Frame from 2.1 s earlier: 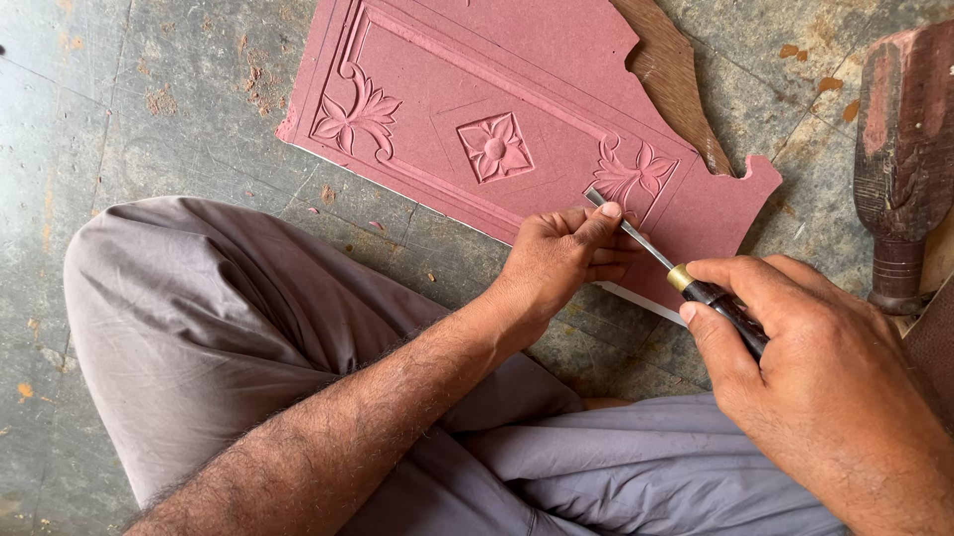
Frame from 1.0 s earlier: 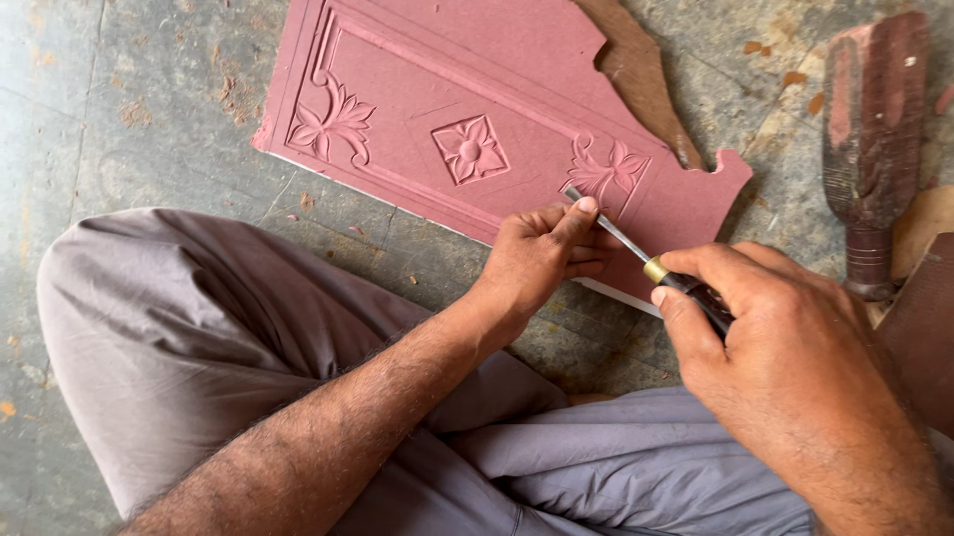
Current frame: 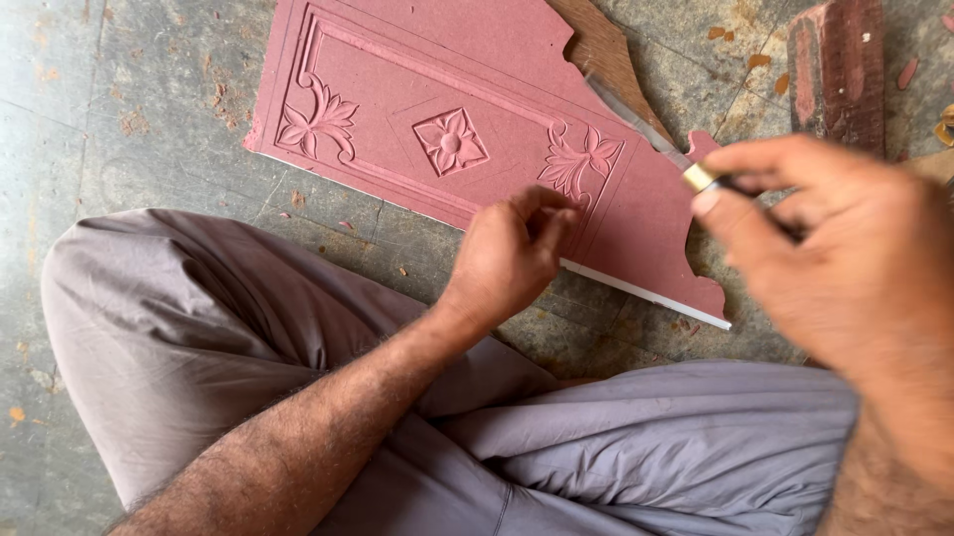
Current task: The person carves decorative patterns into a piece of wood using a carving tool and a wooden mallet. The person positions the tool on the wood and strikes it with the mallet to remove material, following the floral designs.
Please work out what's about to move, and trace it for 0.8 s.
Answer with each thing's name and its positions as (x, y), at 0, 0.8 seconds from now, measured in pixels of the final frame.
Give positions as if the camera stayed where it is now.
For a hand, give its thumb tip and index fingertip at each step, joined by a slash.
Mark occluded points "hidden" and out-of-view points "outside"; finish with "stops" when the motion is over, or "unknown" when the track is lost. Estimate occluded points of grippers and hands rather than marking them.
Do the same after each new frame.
left hand: (566, 220)/(566, 213) (511, 183)/(518, 175)

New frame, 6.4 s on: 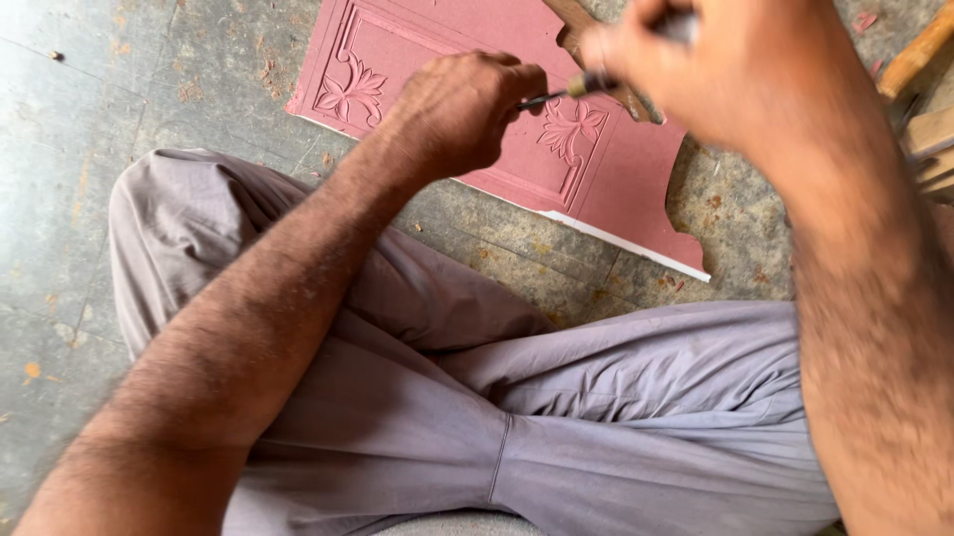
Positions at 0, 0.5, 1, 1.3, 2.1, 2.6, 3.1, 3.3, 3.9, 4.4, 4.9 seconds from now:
carving chisel with dark wooden handle and brass ferrule: (581, 85) (667, 202) (626, 207) (628, 202) (626, 184) (617, 167) (628, 167) (624, 168) (619, 164) (619, 147) (667, 121)
left hand: (507, 92)/(526, 100) (502, 89)/(489, 31) (571, 157)/(584, 183) (571, 159)/(585, 184) (568, 156)/(584, 181) (568, 154)/(589, 178) (565, 150)/(586, 178) (562, 151)/(586, 173) (560, 148)/(584, 170) (558, 143)/(587, 169) (574, 172)/(576, 166)
right hand: (606, 78)/(627, 53) (684, 237)/(682, 198) (645, 230)/(643, 195) (649, 225)/(644, 191) (649, 200)/(644, 173) (642, 173)/(627, 153) (650, 178)/(645, 154) (643, 182)/(643, 158) (640, 175)/(638, 150) (637, 145)/(634, 122) (692, 136)/(684, 110)

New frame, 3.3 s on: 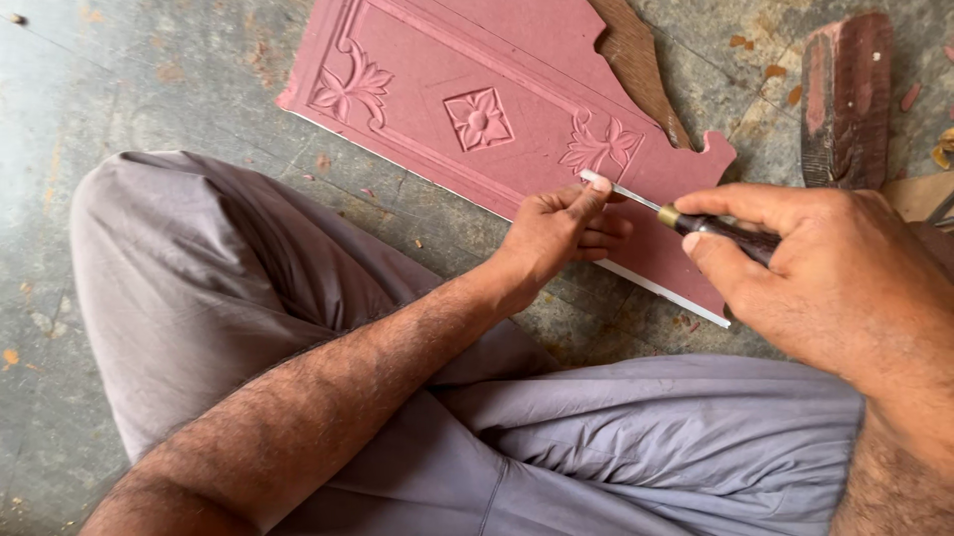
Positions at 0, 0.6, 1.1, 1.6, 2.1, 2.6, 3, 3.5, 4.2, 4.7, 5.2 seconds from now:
carving chisel with dark wooden handle and brass ferrule: (669, 216) (665, 212) (668, 192) (731, 179) (746, 159) (740, 166) (688, 176) (643, 93) (492, 167) (526, 164) (530, 167)
left hand: (601, 182)/(623, 205) (600, 179)/(622, 202) (598, 172)/(624, 199) (612, 209)/(614, 199) (572, 249)/(568, 158) (570, 200)/(566, 168) (610, 167)/(618, 137) (600, 149)/(604, 149) (578, 177)/(573, 172) stops
right hand: (692, 248)/(695, 215) (691, 241)/(692, 207) (693, 206)/(692, 174) (759, 204)/(753, 169) (774, 186)/(776, 150) (770, 193)/(772, 157) (732, 208)/(736, 166) (654, 128)/(691, 96) (521, 289)/(530, 294) (232, 223)/(316, 245) (361, 167)/(399, 199)

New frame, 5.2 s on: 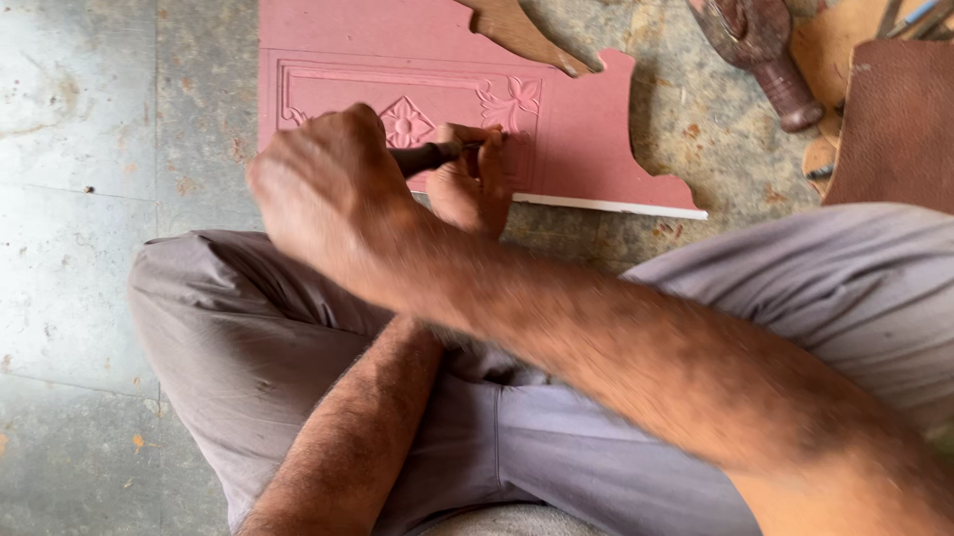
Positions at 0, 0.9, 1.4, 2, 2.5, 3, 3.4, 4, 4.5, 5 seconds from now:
carving chisel with dark wooden handle and brass ferrule: (452, 149) (458, 154) (474, 156) (477, 158) (539, 124) (641, 169) (629, 162) (627, 154) (629, 121) (632, 110)
left hand: (490, 139)/(488, 140) (499, 134)/(496, 137) (503, 136)/(496, 134) (495, 149)/(489, 144) (524, 136)/(493, 104) (566, 147)/(580, 156) (565, 143)/(583, 157) (568, 143)/(585, 155) (567, 161)/(564, 150) (540, 191)/(518, 135)
right hand: (299, 191)/(338, 203) (189, 267)/(303, 262) (300, 196)/(351, 216) (323, 188)/(367, 219) (586, 165)/(577, 169) (670, 183)/(649, 156) (659, 176)/(634, 151) (655, 168)/(635, 146) (655, 138)/(632, 117) (658, 125)/(637, 98)

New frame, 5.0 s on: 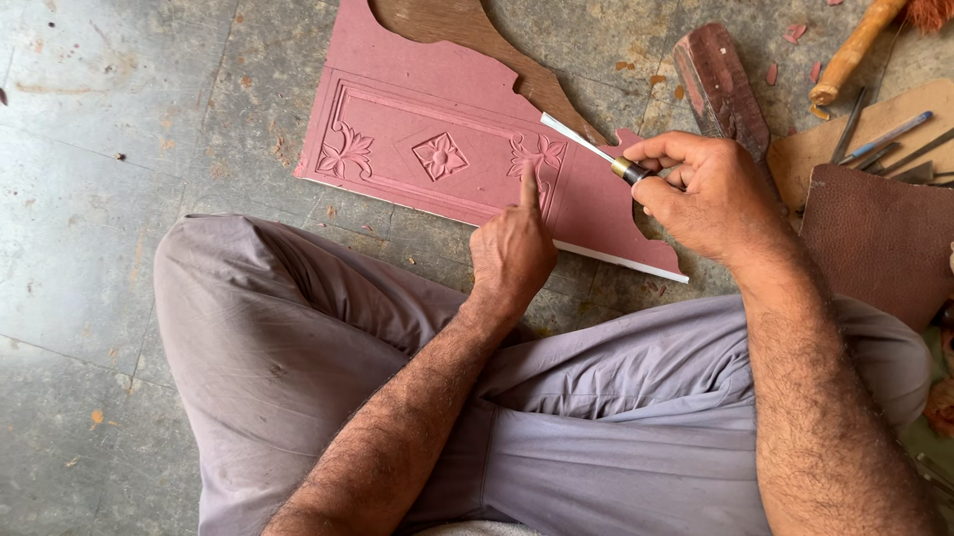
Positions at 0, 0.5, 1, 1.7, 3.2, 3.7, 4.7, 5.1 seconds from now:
carving chisel with dark wooden handle and brass ferrule: (622, 167) (631, 161) (671, 63) (627, 97) (529, 203) (529, 203) (506, 200) (504, 195)
left hand: (526, 224)/(516, 169) (577, 210)/(534, 154) (528, 230)/(506, 164) (580, 256)/(589, 246) (509, 142)/(525, 166) (508, 143)/(525, 169) (501, 143)/(517, 167) (500, 143)/(515, 164)
right hand: (642, 185)/(628, 158) (647, 179)/(635, 155) (688, 73)/(677, 55) (622, 88)/(618, 102) (516, 169)/(516, 157) (516, 169)/(515, 157) (499, 162)/(503, 150) (496, 159)/(491, 146)

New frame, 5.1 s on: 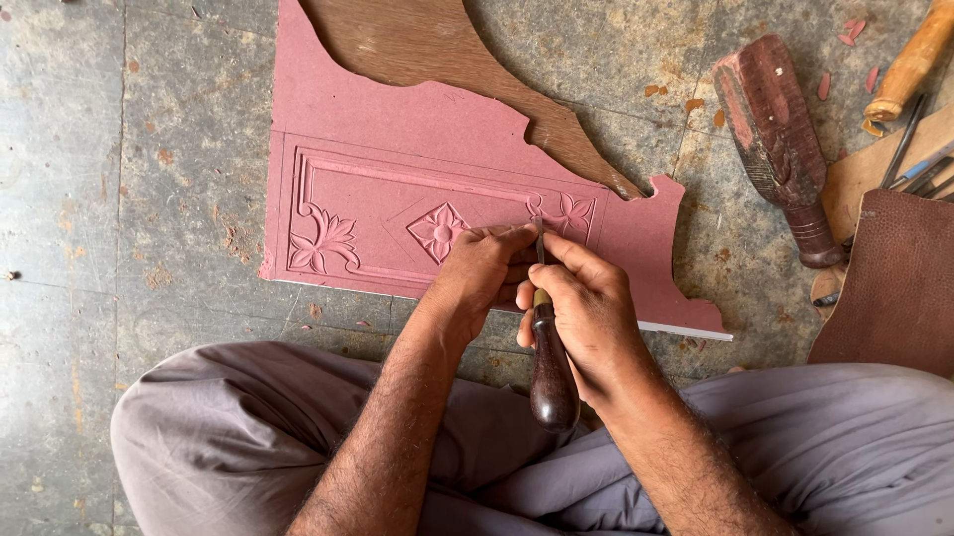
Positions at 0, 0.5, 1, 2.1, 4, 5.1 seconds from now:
carving chisel with dark wooden handle and brass ferrule: (543, 298) (539, 285) (538, 297) (537, 270) (761, 298) (785, 209)
left hand: (526, 224)/(546, 247) (522, 227)/(541, 244) (526, 225)/(543, 243) (509, 220)/(535, 229) (598, 383)/(596, 348) (546, 264)/(550, 214)
right hand: (536, 269)/(519, 237) (535, 257)/(524, 235) (535, 266)/(523, 235) (536, 227)/(530, 213) (745, 278)/(738, 249) (782, 193)/(779, 129)

